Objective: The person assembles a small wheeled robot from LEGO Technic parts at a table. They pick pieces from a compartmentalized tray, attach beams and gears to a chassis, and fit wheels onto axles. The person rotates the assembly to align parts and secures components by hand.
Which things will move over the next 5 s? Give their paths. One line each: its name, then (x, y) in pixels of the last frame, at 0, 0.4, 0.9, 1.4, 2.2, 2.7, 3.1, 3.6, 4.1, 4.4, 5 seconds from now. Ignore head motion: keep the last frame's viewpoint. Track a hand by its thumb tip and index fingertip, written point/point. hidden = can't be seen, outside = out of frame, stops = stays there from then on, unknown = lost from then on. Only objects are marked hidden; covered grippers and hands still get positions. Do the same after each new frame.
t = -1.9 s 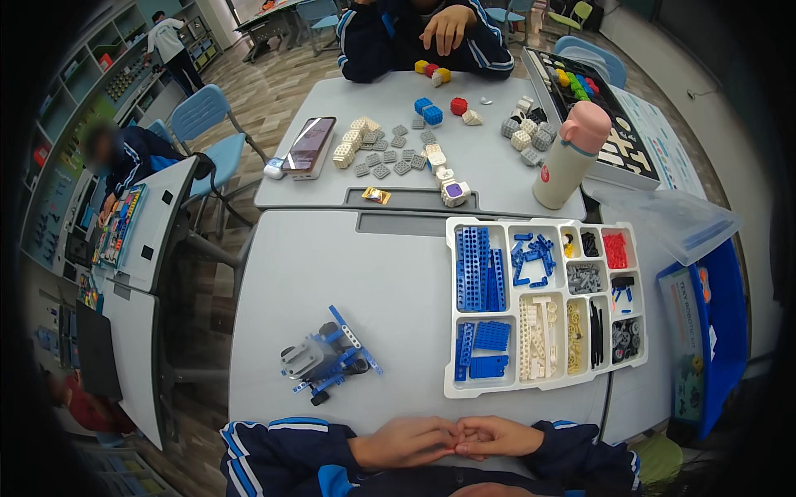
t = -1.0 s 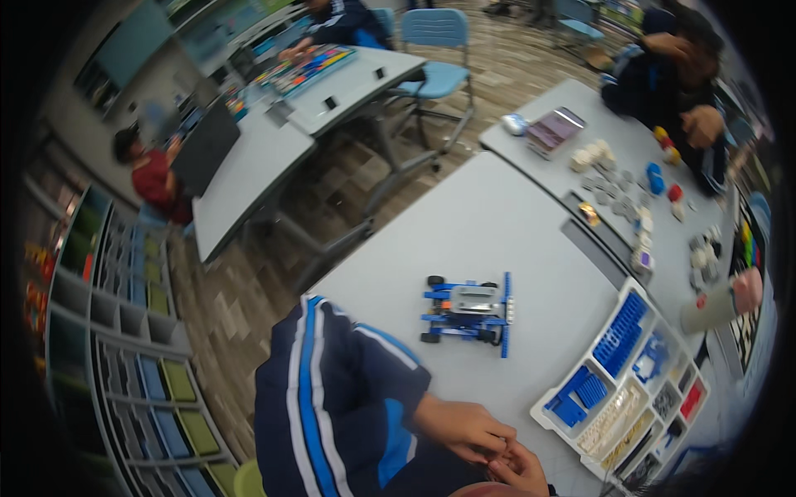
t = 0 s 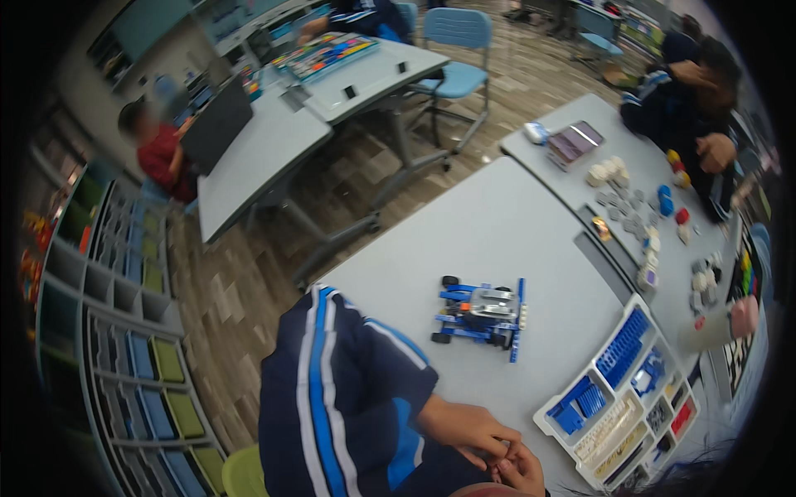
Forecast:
left hand: (480, 467)/(491, 457) (469, 461)/(481, 459) (471, 458)/(489, 456) (478, 463)/(489, 459) (145, 386)/outside (264, 455)/outside (261, 441)/(393, 482) (73, 336)/(92, 363) (434, 414)/(432, 418) (397, 405)/(401, 407) (406, 412)/(403, 407)
right hand: (493, 463)/(494, 440) (483, 462)/(475, 452) (479, 463)/(472, 453) (486, 462)/(482, 448) (497, 459)/(488, 454) (493, 466)/(482, 460) (493, 466)/(482, 461) (501, 456)/(494, 451) (521, 448)/(511, 446) (516, 477)/(509, 463) (660, 458)/(661, 450)

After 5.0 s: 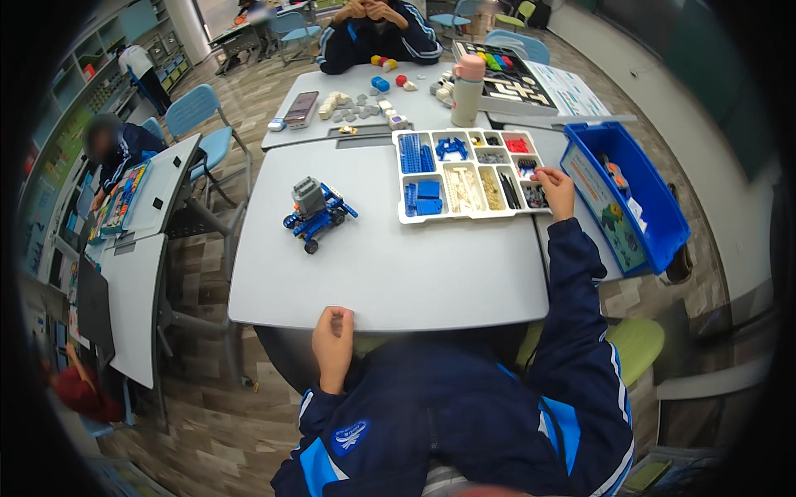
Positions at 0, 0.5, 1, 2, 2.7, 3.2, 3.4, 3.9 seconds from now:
left hand: (349, 312)/(346, 316) (351, 312)/(347, 316) (370, 305)/(365, 308) (413, 290)/(424, 294) (422, 301)/(428, 291) (424, 293)/(425, 294) (427, 291)/(428, 292) (429, 294)/(432, 286)
right hand: (539, 172)/(535, 170) (528, 143)/(534, 148) (533, 205)/(541, 203) (456, 253)/(439, 248) (560, 181)/(549, 173) (431, 299)/(431, 296) (435, 300)/(436, 294) (439, 290)/(441, 285)

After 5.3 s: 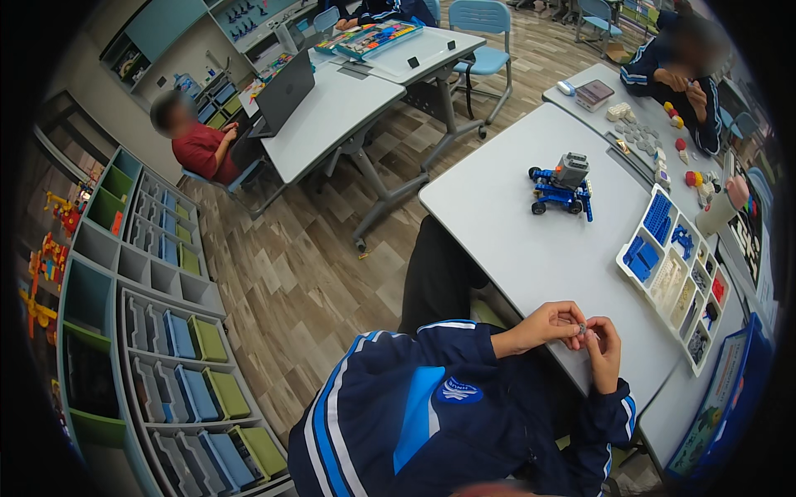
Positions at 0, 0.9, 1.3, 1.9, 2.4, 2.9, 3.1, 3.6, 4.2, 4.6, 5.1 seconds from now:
small gray LEGO gear: (582, 329) (642, 280) (639, 277) (638, 280) (635, 282) hidden hidden hidden (568, 222) stops
short red LEGO axle: hidden hidden hidden hidden hidden hidden (622, 297) (633, 323) (614, 304) (620, 293) hidden
left hand: (578, 330)/(583, 327) (623, 295)/(626, 289) (618, 298)/(622, 288) (616, 300)/(619, 290) (614, 303)/(620, 291) (615, 302)/(630, 294) (614, 303)/(623, 295) (611, 269)/(615, 261) (614, 245)/(621, 238) (518, 237)/(521, 227) (542, 240)/(544, 225)
right hand: (587, 331)/(586, 330) (624, 297)/(614, 306) (620, 299)/(612, 305) (618, 300)/(612, 310) (615, 306)/(609, 311) (617, 307)/(610, 307) (614, 308)/(607, 311) (645, 303)/(634, 314) (614, 308)/(612, 310) (621, 299)/(623, 302) (715, 298)/(716, 300)

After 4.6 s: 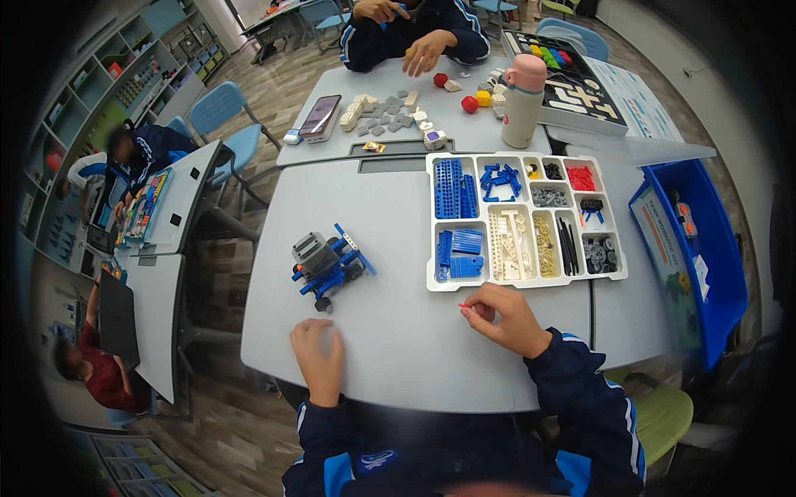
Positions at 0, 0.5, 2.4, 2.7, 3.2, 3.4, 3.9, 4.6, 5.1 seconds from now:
blue and gray LEGO wheeled robot: (326, 263) (326, 263) (332, 251) (351, 242) (354, 239) (362, 236) (369, 235) (373, 237) (366, 238)
left hand: (333, 334)/(327, 326) (355, 318)/(345, 304) (330, 269)/(302, 250) (345, 241)/(331, 233) (358, 249)/(343, 234) (361, 250)/(346, 229) (347, 248)/(341, 228) (371, 255)/(347, 228) (368, 252)/(346, 231)
right hand: (467, 311)/(473, 310) (583, 195)/(587, 195) (587, 242)/(592, 240) (529, 234)/(534, 231) (338, 255)/(345, 206) (346, 248)/(354, 213) (366, 216)/(372, 199) (392, 218)/(405, 218) (385, 227)/(400, 232)

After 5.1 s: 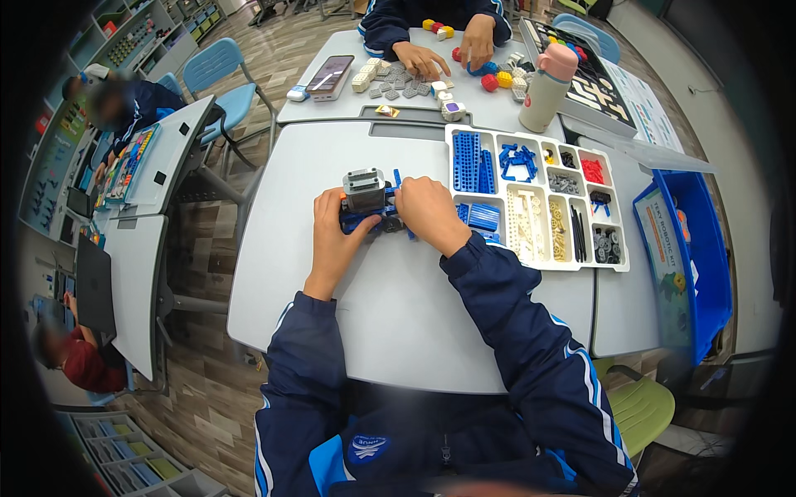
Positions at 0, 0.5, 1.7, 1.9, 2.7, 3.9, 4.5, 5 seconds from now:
left hand: (376, 220)/(354, 195) (375, 221)/(354, 193) (379, 229)/(368, 195) (376, 230)/(369, 194) (364, 220)/(349, 184) (355, 208)/(337, 177) (347, 202)/(325, 180) (350, 202)/(328, 183)
right hand: (395, 194)/(409, 201) (390, 195)/(410, 207) (408, 214)/(416, 216) (404, 214)/(409, 209) (393, 192)/(404, 193) (390, 190)/(400, 187) (378, 176)/(386, 173) (382, 174)/(388, 171)

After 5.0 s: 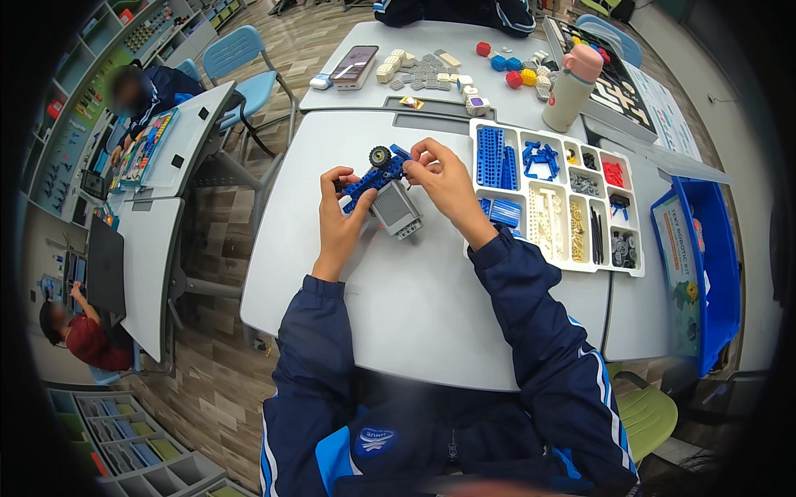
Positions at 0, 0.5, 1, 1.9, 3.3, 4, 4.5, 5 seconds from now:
blue and gray LEGO wheeled robot: (384, 190) (381, 190) (379, 188) (378, 207) (372, 198) (370, 202) (369, 195) (365, 194)
left hand: (372, 191)/(350, 171) (366, 188)/(347, 169) (362, 186)/(344, 172) (351, 188)/(352, 186) (344, 184)/(347, 181) (340, 183)/(344, 178) (323, 174)/(340, 177) (320, 175)/(335, 177)
right hand: (405, 165)/(411, 162) (397, 164)/(408, 161) (395, 162)/(405, 161) (396, 172)/(403, 194) (403, 164)/(393, 175) stops

